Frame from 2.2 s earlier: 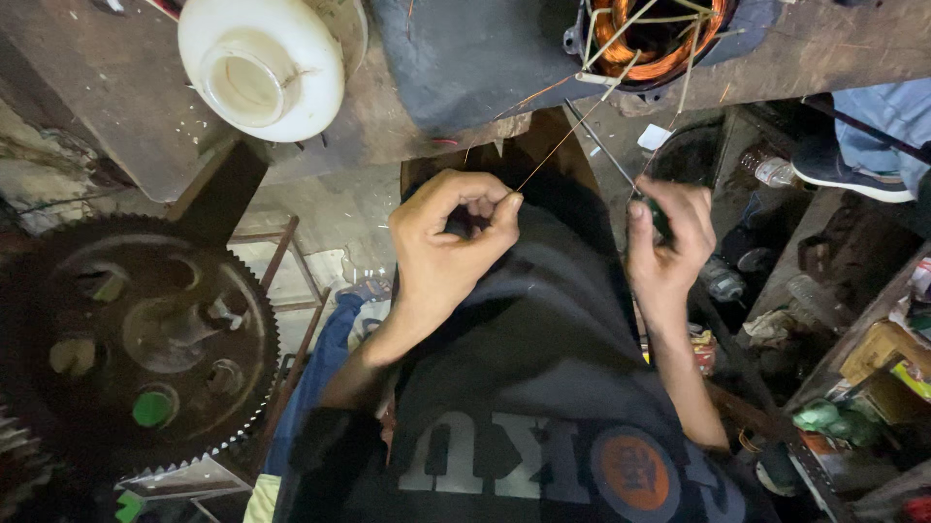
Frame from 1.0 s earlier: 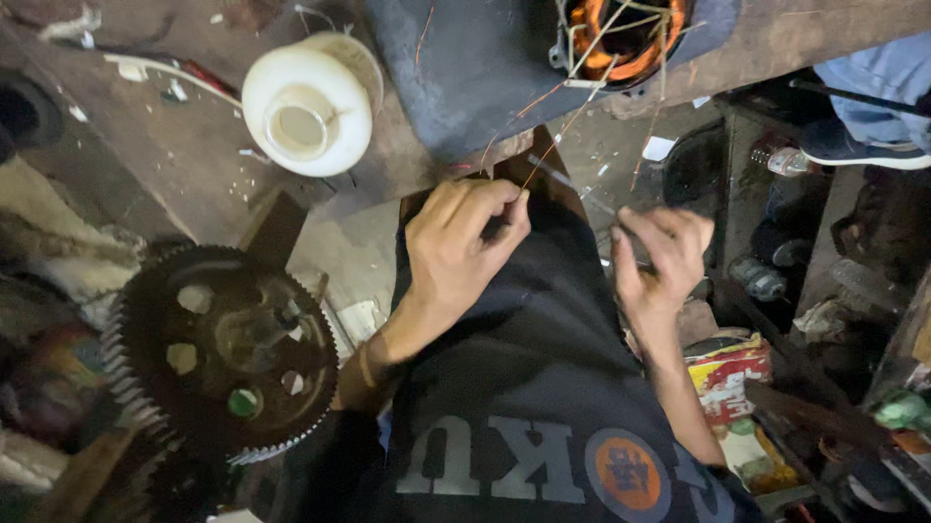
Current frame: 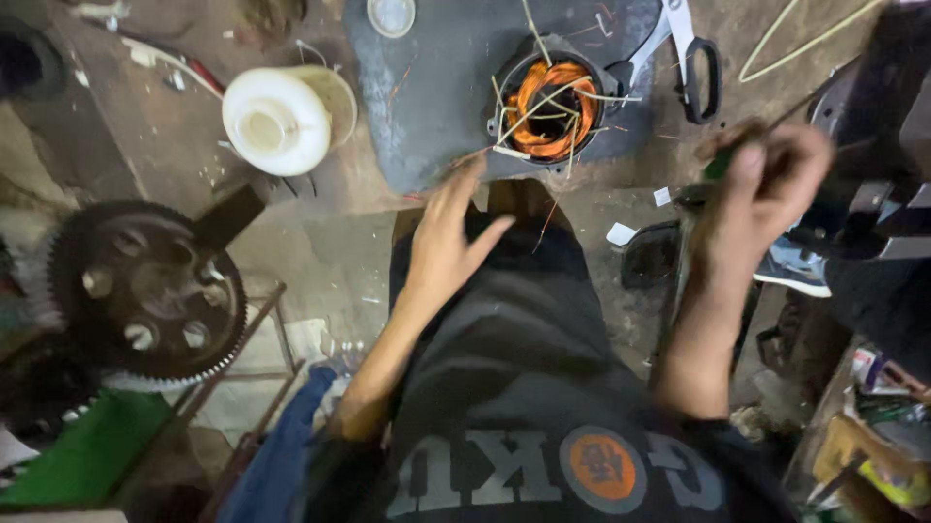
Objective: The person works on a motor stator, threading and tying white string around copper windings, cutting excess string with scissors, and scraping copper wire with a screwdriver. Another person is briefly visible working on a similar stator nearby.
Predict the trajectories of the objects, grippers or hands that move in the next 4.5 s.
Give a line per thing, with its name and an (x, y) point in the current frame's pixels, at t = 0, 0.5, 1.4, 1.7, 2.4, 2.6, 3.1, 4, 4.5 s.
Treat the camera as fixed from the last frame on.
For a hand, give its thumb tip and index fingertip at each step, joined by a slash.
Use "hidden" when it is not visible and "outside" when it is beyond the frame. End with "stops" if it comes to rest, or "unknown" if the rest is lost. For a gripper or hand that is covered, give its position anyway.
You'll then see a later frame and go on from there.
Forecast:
green-handled screwdriver: (764, 131) (854, 76) (787, 238) (750, 240) (461, 230) (328, 188) (333, 180) (341, 169) (571, 267)
left hand: (511, 224)/(480, 163) (526, 154)/(493, 60) (507, 256)/(495, 234) (538, 177)/(522, 145) (447, 252)/(429, 238) (444, 251)/(427, 235) (455, 250)/(448, 241) (440, 244)/(427, 227) (424, 234)/(408, 223)
right hand: (747, 150)/(765, 148) (834, 90)/(859, 88) (753, 251)/(785, 246) (725, 255)/(759, 254) (488, 265)/(497, 229) (343, 220)/(291, 176) (190, 177)/(136, 147) (410, 199)/(352, 153) (585, 291)/(599, 270)

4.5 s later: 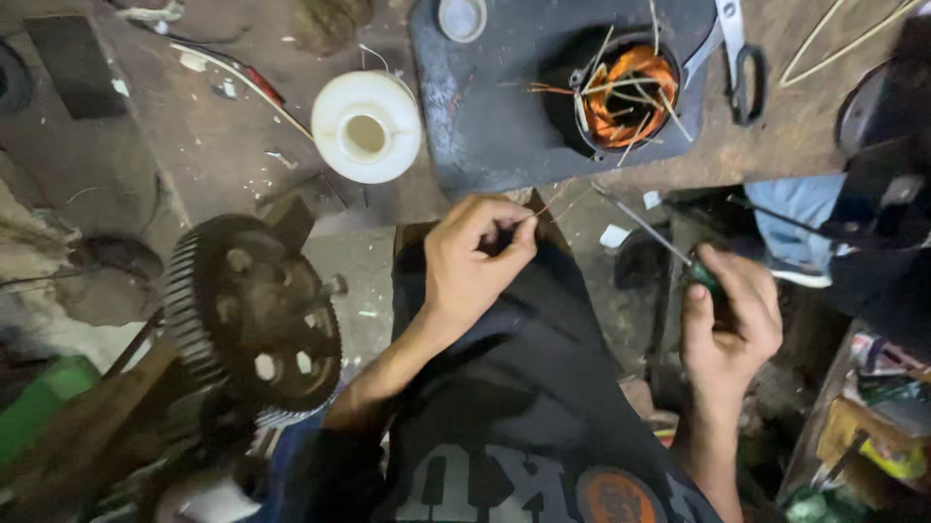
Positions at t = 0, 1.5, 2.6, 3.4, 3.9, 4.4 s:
green-handled screwdriver: (676, 253) (661, 226) (785, 290) (765, 231) (740, 186) (721, 224)
left hand: (531, 226)/(519, 216) (531, 222)/(522, 212) (637, 308)/(644, 290) (646, 260)/(644, 246) (633, 271)/(630, 256) (631, 271)/(625, 261)
right hand: (694, 275)/(707, 254) (677, 258)/(691, 234) (792, 302)/(817, 281) (797, 244)/(806, 228) (772, 203)/(778, 183) (754, 229)/(758, 211)

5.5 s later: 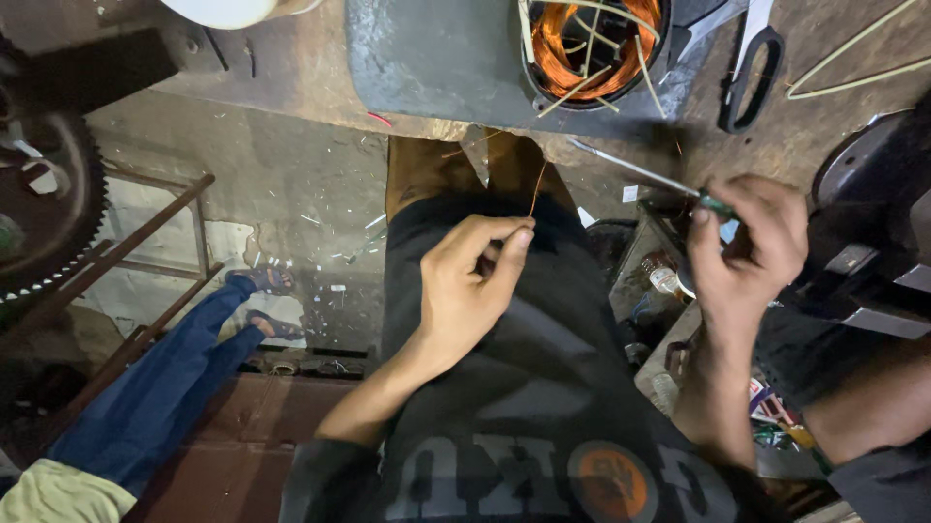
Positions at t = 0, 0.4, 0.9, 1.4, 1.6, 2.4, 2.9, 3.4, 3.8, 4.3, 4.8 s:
green-handled screwdriver: (676, 187) (663, 174) (674, 233) (750, 188) (719, 236) (702, 269) (661, 191) (628, 182) (618, 191) (638, 230) (660, 214)
motor stator with copper windings: (592, 41) (592, 41) (592, 41) (592, 47) (593, 47) (598, 9) stops
left hand: (523, 235)/(524, 222) (540, 240)/(539, 230) (553, 240)/(552, 220) (578, 140)/outside (576, 95)/outside (538, 147)/(552, 131) (511, 167)/(517, 142) (463, 200)/(464, 181) (451, 217)/(449, 199) (441, 210)/(433, 181) (370, 43)/outside
right hand: (701, 202)/(716, 186) (692, 198)/(707, 183) (692, 255)/(709, 242) (743, 191)/(757, 165) (706, 249)/(719, 222) (699, 274)/(711, 261) (674, 210)/(689, 193) (648, 212)/(658, 190) (637, 210)/(643, 198) (660, 257)/(670, 245) (682, 262)/(728, 265)

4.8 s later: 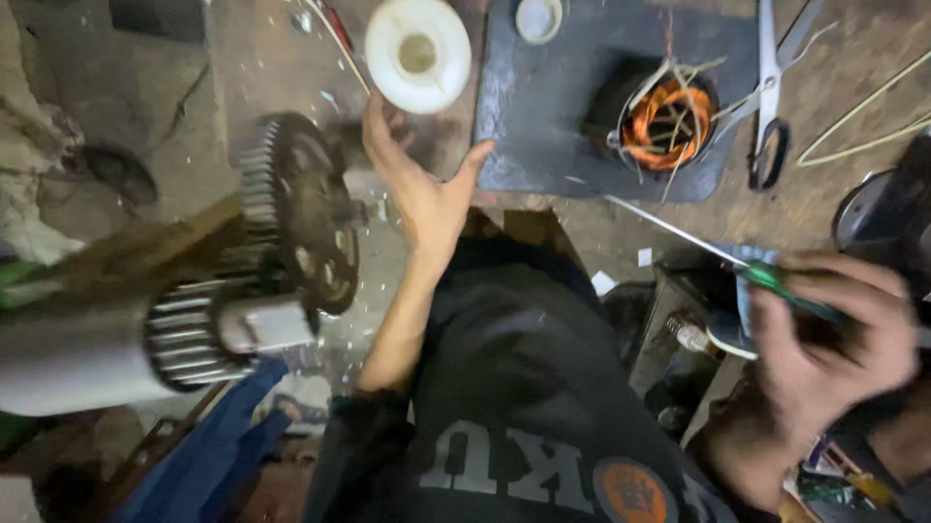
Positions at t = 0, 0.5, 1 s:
green-handled screwdriver: (735, 261) (632, 193) (567, 219)
white plastic bottle: (417, 54) (446, 78) (431, 72)
left hand: (492, 148)/(372, 98) (481, 100)/(401, 26) (465, 90)/(388, 29)
right hand: (758, 296)/(795, 296) (658, 241)/(688, 233) (583, 262)/(613, 252)

